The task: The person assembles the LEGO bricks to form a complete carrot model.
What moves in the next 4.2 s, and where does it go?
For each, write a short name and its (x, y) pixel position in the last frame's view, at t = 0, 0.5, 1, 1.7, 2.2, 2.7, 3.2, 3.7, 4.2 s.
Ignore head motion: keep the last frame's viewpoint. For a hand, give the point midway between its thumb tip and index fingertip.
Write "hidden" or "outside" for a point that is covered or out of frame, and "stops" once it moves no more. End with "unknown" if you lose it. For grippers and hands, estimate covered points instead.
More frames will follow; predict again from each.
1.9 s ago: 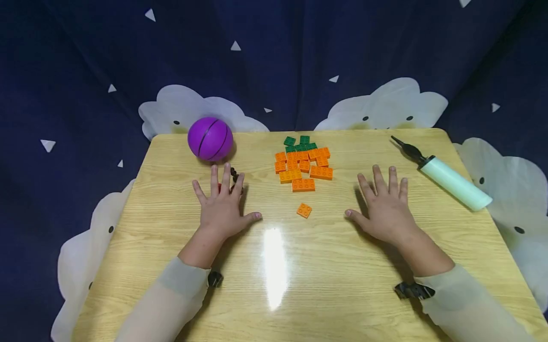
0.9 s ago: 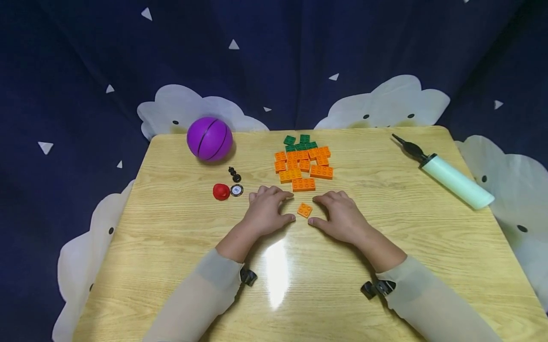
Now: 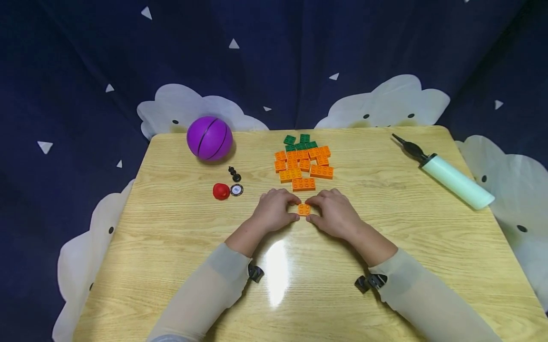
long orange brick: (304, 184) (304, 184) (304, 184) (304, 184) (305, 186) (309, 188) (307, 194) (306, 200) (306, 205)
left hand: (302, 210) (303, 211) (304, 210) (304, 211) (304, 211) (302, 208) (298, 199) (300, 201) (302, 207)
right hand: (309, 210) (312, 209) (313, 203) (312, 183) (312, 185) (317, 187) (315, 194) (314, 200) (315, 205)

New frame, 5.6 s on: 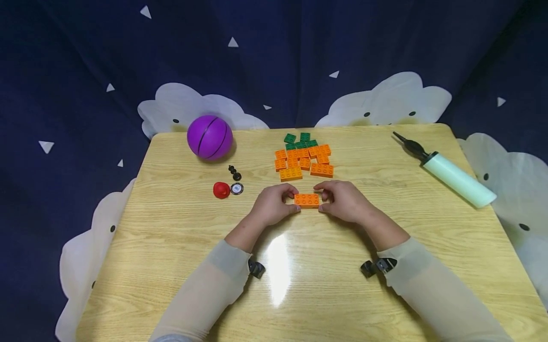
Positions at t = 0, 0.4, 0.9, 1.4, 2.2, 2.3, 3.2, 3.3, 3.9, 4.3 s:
long orange brick: (322, 170) (322, 170) (322, 169) (321, 170) (325, 173) (326, 175) (325, 187) (324, 190) (321, 198) (321, 198)
right hand: (319, 199) (324, 187) (328, 173) (328, 171) (330, 172) (329, 173) (328, 186) (328, 188) (324, 196) (324, 197)

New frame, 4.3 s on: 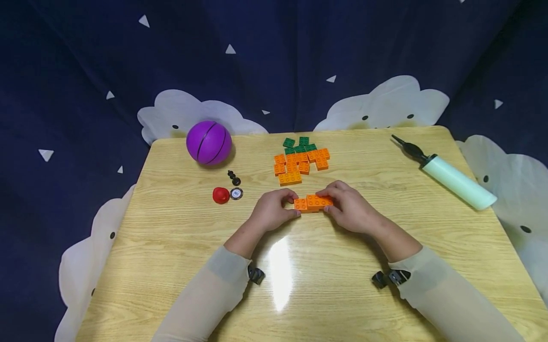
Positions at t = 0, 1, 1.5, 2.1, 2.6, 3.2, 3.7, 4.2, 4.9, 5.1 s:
long yellow-orange brick: (290, 179) (290, 179) (290, 179) (290, 179) (290, 178) (290, 182) (290, 187) (292, 190) (292, 195) (292, 197)
left hand: (301, 206) (301, 207) (294, 198) (289, 183) (289, 180) (288, 186) (288, 190) (290, 192) (290, 197) (291, 199)

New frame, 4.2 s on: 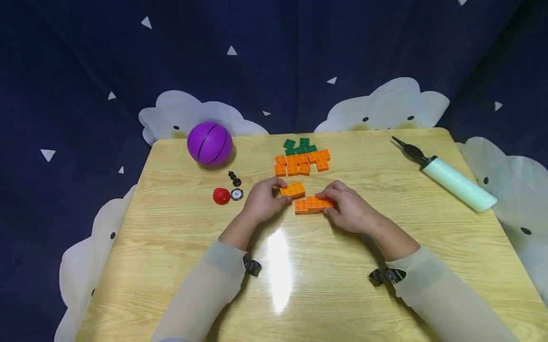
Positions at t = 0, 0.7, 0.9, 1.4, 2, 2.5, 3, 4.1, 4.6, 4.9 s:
long yellow-orange brick: (293, 191) (293, 196) (293, 198) (295, 203) stops
left hand: (290, 193) (290, 198) (291, 200) (294, 203) stops
right hand: (322, 203) (322, 203) (322, 203) (322, 202) (322, 202) (322, 202) (321, 202) (323, 183) (323, 170) (324, 165)

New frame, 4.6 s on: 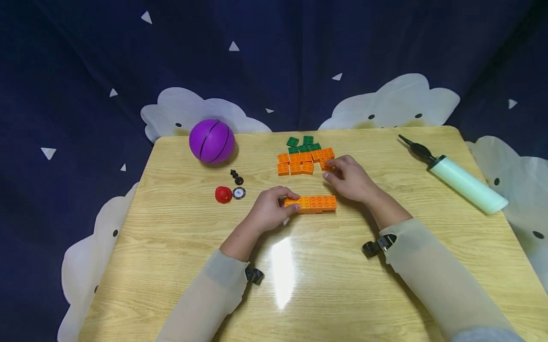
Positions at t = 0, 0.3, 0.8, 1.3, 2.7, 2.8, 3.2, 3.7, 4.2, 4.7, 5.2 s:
small square orange brick: (325, 164) (326, 164) (327, 168) (327, 171) (333, 185) (333, 186) (333, 191) (331, 198) stops
right hand: (327, 169) (328, 164) (331, 169) (333, 173) (335, 183) (335, 184) (335, 190) (332, 197) stops

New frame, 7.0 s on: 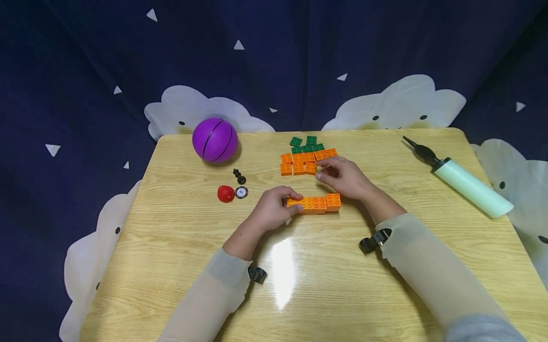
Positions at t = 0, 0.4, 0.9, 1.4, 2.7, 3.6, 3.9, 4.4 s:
small square orange brick: (310, 168) (310, 168) (314, 173) (317, 177) (319, 186) (318, 197) stops
right hand: (318, 170) (315, 170) (315, 174) (319, 177) (321, 183) (318, 196) (320, 198) (321, 200)

